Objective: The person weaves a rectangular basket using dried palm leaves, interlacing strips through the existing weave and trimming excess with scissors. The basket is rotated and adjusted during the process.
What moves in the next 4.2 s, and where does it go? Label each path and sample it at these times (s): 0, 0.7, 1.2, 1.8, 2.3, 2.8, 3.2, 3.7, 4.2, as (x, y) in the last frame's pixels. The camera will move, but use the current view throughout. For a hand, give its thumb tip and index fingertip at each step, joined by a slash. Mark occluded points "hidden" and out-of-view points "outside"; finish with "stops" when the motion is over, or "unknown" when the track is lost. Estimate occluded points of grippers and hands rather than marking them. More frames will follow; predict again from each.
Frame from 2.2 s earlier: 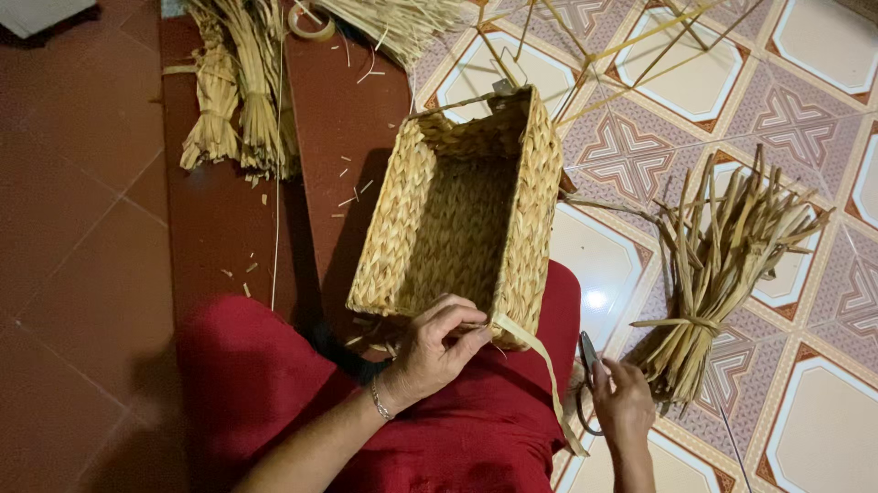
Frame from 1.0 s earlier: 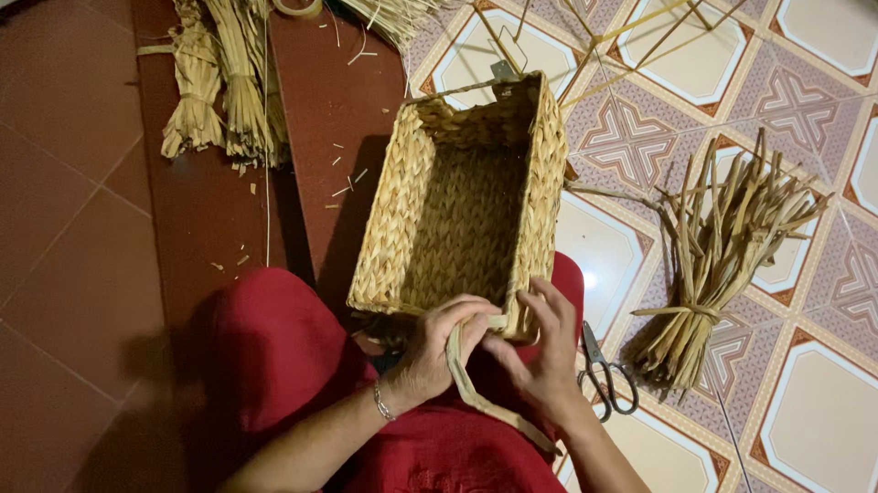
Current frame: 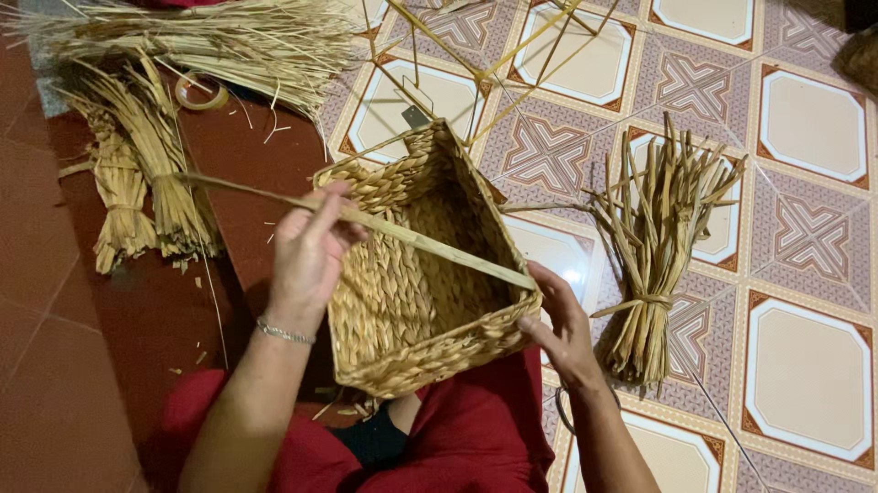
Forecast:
long dried leaf strip: (377, 226) (410, 229) (431, 210) (489, 182) (484, 182) (478, 172) (489, 179) (532, 311) (543, 390)
left hand: (336, 196)/(352, 189) (293, 160)/(287, 163) (497, 273)/(495, 268) (521, 298)/(523, 284) (518, 303)/(527, 284) (523, 299)/(527, 286) (523, 302)/(528, 286) (520, 308)/(523, 286) (520, 308)/(525, 294)
right hand: (521, 320)/(534, 267) (525, 315)/(535, 275) (524, 312)/(538, 275) (526, 316)/(550, 304) (523, 320)/(542, 313) (525, 317)/(545, 308) (526, 311)/(539, 306) (562, 394)/(563, 385) (569, 476)/(572, 476)

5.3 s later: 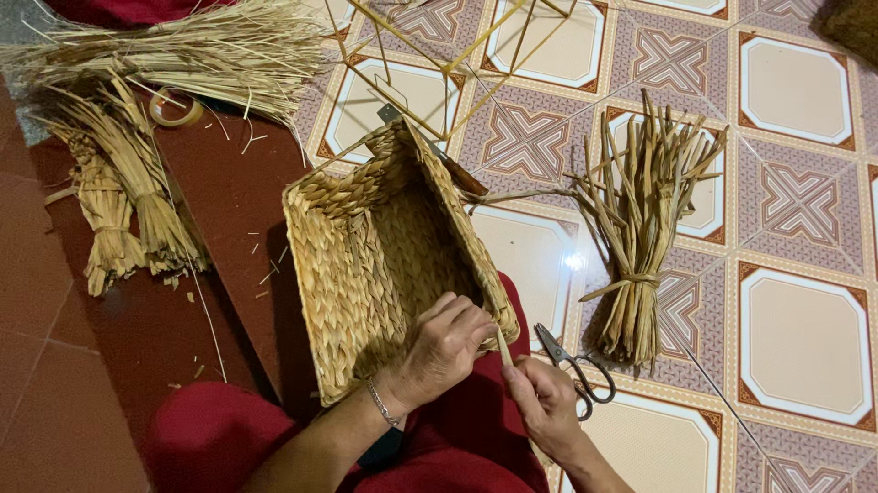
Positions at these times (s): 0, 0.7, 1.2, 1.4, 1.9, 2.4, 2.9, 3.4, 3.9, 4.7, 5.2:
rectangular woven basket: (395, 263) (389, 275) (372, 274) (368, 277) (364, 283) (363, 283) (365, 284) (362, 282) (361, 283) (370, 284) (362, 285)
long dried leaf strip: (510, 364) (540, 406) (606, 377) (611, 371) (498, 461) (496, 454) (491, 462) (505, 441) (515, 443) (408, 356) (357, 356)
left hand: (490, 326)/(484, 325) (464, 370)/(458, 363) (439, 395)/(436, 377) (436, 400)/(435, 381) (433, 391)/(434, 390) (436, 387)/(439, 380) (440, 392)/(444, 384) (442, 390)/(446, 380) (442, 387)/(446, 377) (327, 314)/(324, 296) (425, 387)/(420, 373)
right hand: (509, 369)/(520, 390) (609, 421)/(581, 419) (774, 374)/(737, 379) (789, 348)/(759, 337) (506, 372)/(492, 347) (478, 379)/(465, 360) (471, 382)/(466, 378) (474, 380)/(476, 374) (464, 378)/(462, 370) (471, 380)/(457, 369) (458, 386)/(435, 367)

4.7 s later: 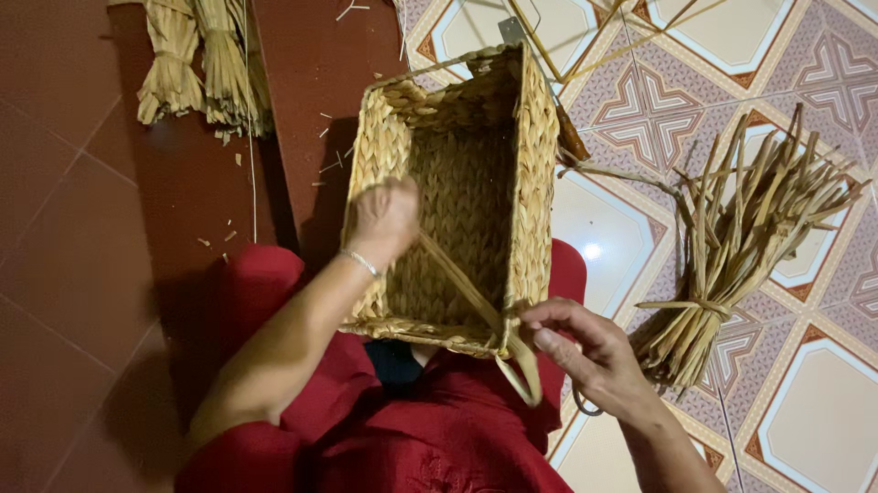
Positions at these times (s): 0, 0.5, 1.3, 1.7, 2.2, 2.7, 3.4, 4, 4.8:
rectangular woven basket: (456, 205) (457, 205) (452, 201) (447, 200) (446, 213) (434, 201) (402, 155) (407, 159) (409, 158)
long dried leaf strip: (471, 292) (429, 275) (482, 282) (472, 240) (452, 242) (455, 231) (413, 195) stops
left hand: (393, 219)/(395, 200) (488, 331)/(485, 314) (459, 244)/(448, 236) (485, 282)/(480, 286) (369, 213)/(328, 177) (353, 216)/(356, 198) (332, 202)/(309, 178) (339, 193)/(315, 174) (349, 176)/(303, 151)
right hand: (542, 343)/(528, 326) (527, 344)/(507, 316) (540, 330)/(541, 282) (499, 361)/(553, 280) (543, 298)/(560, 254) (557, 244)/(542, 216) (490, 200)/(490, 169) (488, 198)/(500, 177) (490, 145)/(507, 139)

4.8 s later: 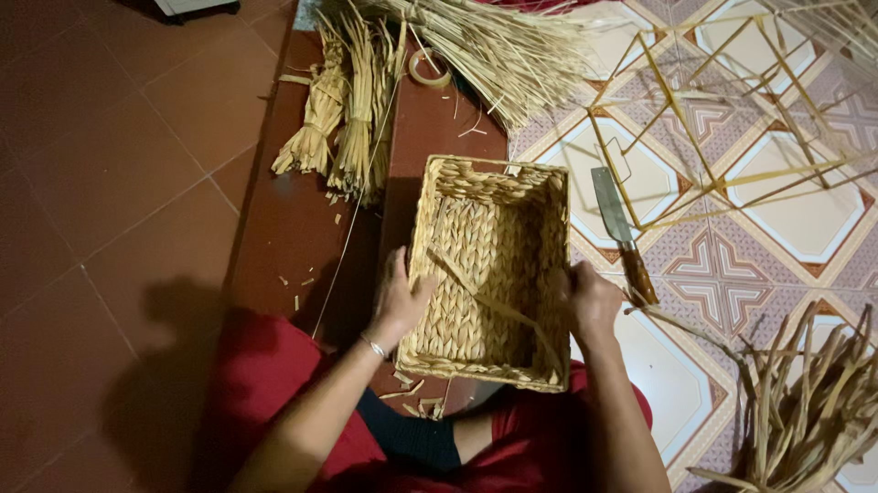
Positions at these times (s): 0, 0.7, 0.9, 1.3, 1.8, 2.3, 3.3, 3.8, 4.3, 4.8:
rectangular woven basket: (487, 271) (456, 224) (364, 204) (288, 227) (207, 195) (333, 211) (450, 273) (454, 305) (493, 340) (499, 338)
left hand: (434, 274)/(399, 245) (473, 264)/(448, 277) (269, 193)/(293, 204) (78, 261)/(118, 249) (93, 250)/(134, 235) (147, 219)/(191, 195) (363, 225)/(380, 222) (396, 238)/(417, 231) (454, 280)/(473, 267) (457, 279)/(476, 268)
right hand: (559, 277)/(575, 275) (575, 300)/(564, 304) (537, 270)/(521, 273) (497, 177)/(445, 168) (418, 122)/(384, 128) (540, 208)/(482, 201) (555, 279)/(527, 283) (610, 301)/(625, 262) (633, 295)/(633, 290) (654, 323)/(649, 319)

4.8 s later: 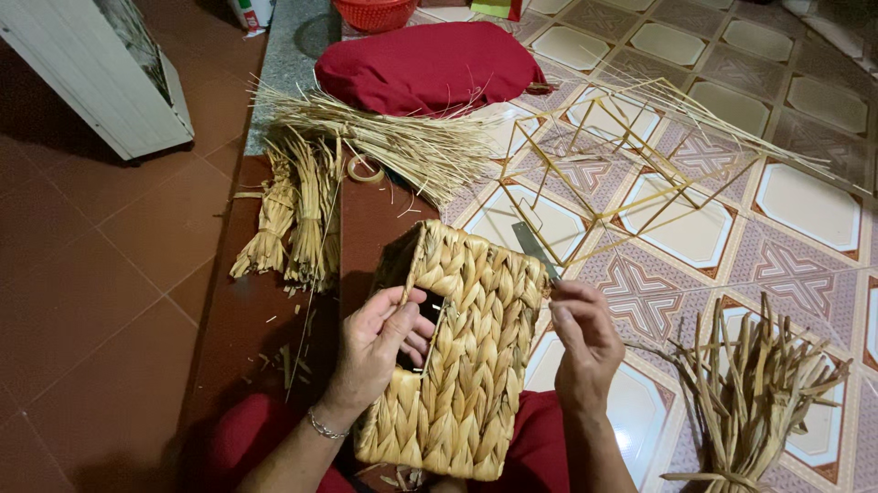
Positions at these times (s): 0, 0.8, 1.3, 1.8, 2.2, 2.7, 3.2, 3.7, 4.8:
rectangular woven basket: (450, 349) (455, 348) (450, 337) (422, 359) (400, 347) (395, 353) (397, 359) (401, 364) (404, 350)
black scissors: hidden hidden outside (613, 491) (620, 471) (630, 435) (476, 414) (477, 411) (482, 399)
left hand: (408, 306)/(422, 299) (415, 306)/(428, 298) (407, 299)/(421, 293) (386, 337)/(410, 312) (415, 321)/(401, 279) (414, 316)/(413, 312) (414, 338)/(410, 337) (423, 354)/(420, 355) (255, 299)/(244, 289)
right hand: (558, 312)/(554, 309) (590, 347)/(586, 343) (622, 470)/(640, 465) (555, 427)/(566, 420) (515, 410)/(502, 405) (533, 419)/(482, 414) (530, 413)/(449, 415) (509, 389)/(449, 404) (507, 388)/(454, 386)

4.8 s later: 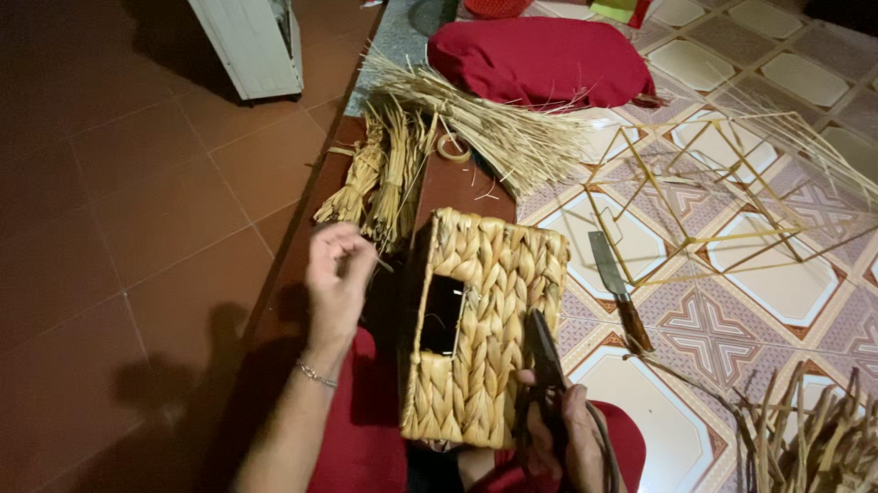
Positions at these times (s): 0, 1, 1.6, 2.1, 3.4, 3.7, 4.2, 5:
rectangular woven basket: (483, 326) (465, 264) (481, 258) (501, 308) (461, 307) stops
black scissors: (553, 390) (611, 428) (598, 426) (628, 434) (538, 464) (537, 451) (539, 453) outside
long dried leaf strip: hidden hidden hidden (529, 292) (466, 334) (466, 332) (454, 330) (479, 324)
left hand: (361, 247)/(352, 236) (439, 302)/(446, 297) (498, 311)/(490, 324) (504, 411)/(502, 420) (507, 369)/(502, 370) (507, 369)/(503, 370) (492, 363)/(484, 359) (524, 387)/(520, 384)
right hand: (584, 386)/(524, 372) (644, 426)/(591, 400) (613, 412)/(577, 397) (641, 413)/(619, 401) (560, 434)/(511, 449) (556, 414)/(510, 438) (558, 427)/(518, 455) outside

